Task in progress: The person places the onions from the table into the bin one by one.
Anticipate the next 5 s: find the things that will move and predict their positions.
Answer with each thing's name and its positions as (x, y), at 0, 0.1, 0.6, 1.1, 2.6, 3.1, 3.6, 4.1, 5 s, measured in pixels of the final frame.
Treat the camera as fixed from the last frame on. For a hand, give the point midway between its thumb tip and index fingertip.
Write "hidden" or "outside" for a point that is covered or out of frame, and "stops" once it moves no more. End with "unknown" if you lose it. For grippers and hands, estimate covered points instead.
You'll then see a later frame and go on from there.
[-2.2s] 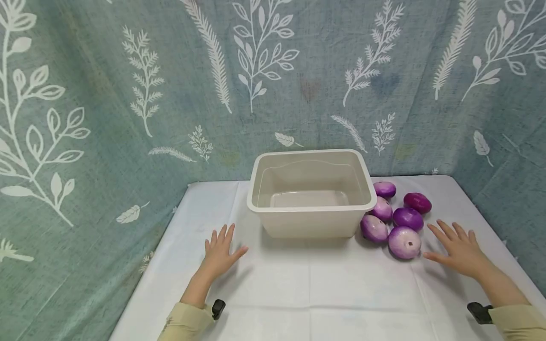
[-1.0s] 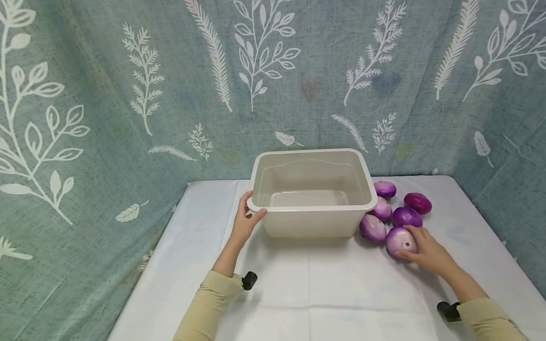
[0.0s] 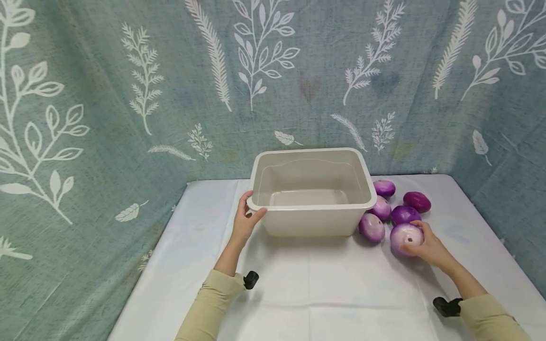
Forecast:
large purple and white onion: (406, 240) (412, 233) (418, 193) (399, 163) (322, 167) (302, 200) stops
right hand: (394, 233) (401, 227) (406, 186) (387, 155) (316, 153) (344, 152) (388, 177) (402, 206) (393, 214)

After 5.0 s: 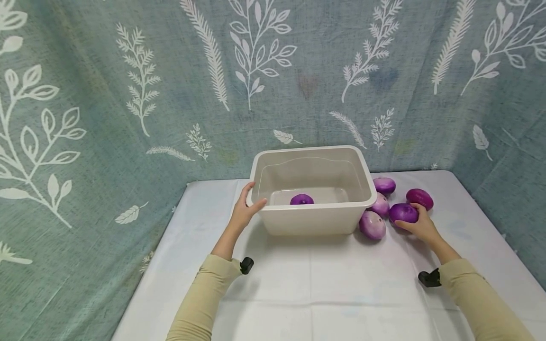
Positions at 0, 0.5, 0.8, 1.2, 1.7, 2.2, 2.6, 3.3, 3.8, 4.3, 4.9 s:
deep purple onion: (404, 215) (408, 212) (413, 206) (420, 196) (425, 169) (406, 149) (378, 142) (340, 144) (323, 149) (332, 200) (332, 200)
right hand: (393, 212) (397, 209) (402, 204) (410, 192) (414, 165) (394, 145) (367, 139) (327, 142) (312, 146) (320, 144) (384, 150)

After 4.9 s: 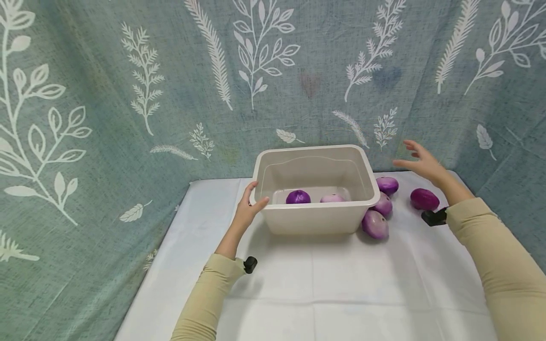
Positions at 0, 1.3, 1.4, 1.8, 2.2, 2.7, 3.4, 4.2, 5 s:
dark magenta onion: (424, 199) (419, 204) (418, 204) (418, 203) (423, 191) (426, 172) (409, 142) (367, 134) (335, 142)
right hand: (387, 149) (408, 197) (406, 197) (404, 197) (411, 185) (413, 167) (395, 136) (350, 131) (319, 139)

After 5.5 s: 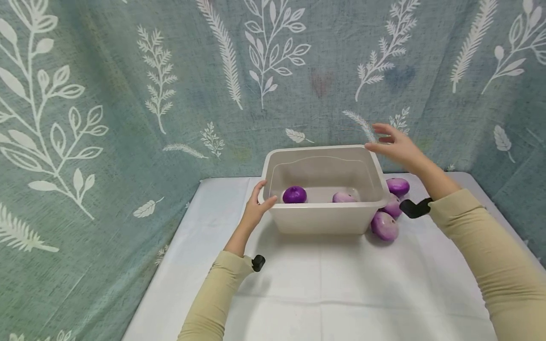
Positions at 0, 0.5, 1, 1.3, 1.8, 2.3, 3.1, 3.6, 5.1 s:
purple and white onion: (385, 226) (385, 226) (385, 226) (384, 227) (384, 229) (396, 219) (410, 177) (404, 156) (350, 151)
right hand: (358, 135) (388, 177) (378, 221) (372, 224) (373, 226) (385, 216) (399, 175) (392, 156) (338, 147)

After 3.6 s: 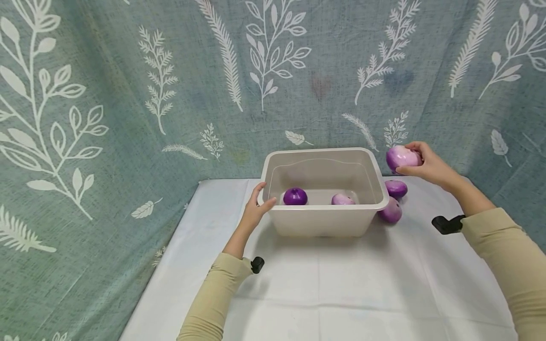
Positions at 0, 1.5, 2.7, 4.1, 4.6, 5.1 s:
purple and white onion: (404, 159) (350, 154) (294, 204) stops
pale pink and purple onion: (391, 210) (391, 210) (391, 210) (390, 209) (406, 202) (418, 184)
right hand: (391, 158) (338, 149) (384, 178) (373, 205) (391, 198) (404, 178)

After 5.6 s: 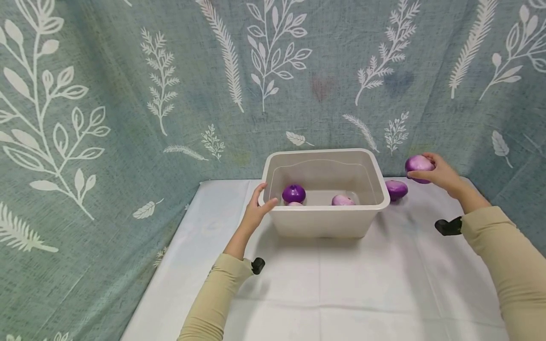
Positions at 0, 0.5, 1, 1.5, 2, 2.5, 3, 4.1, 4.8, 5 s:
pale pink and purple onion: (419, 168) (410, 156) (394, 153) (372, 154) (343, 180) (311, 198) stops
right hand: (405, 163) (395, 151) (378, 148) (356, 152) (337, 160) (351, 157) (379, 159) (377, 196) stops

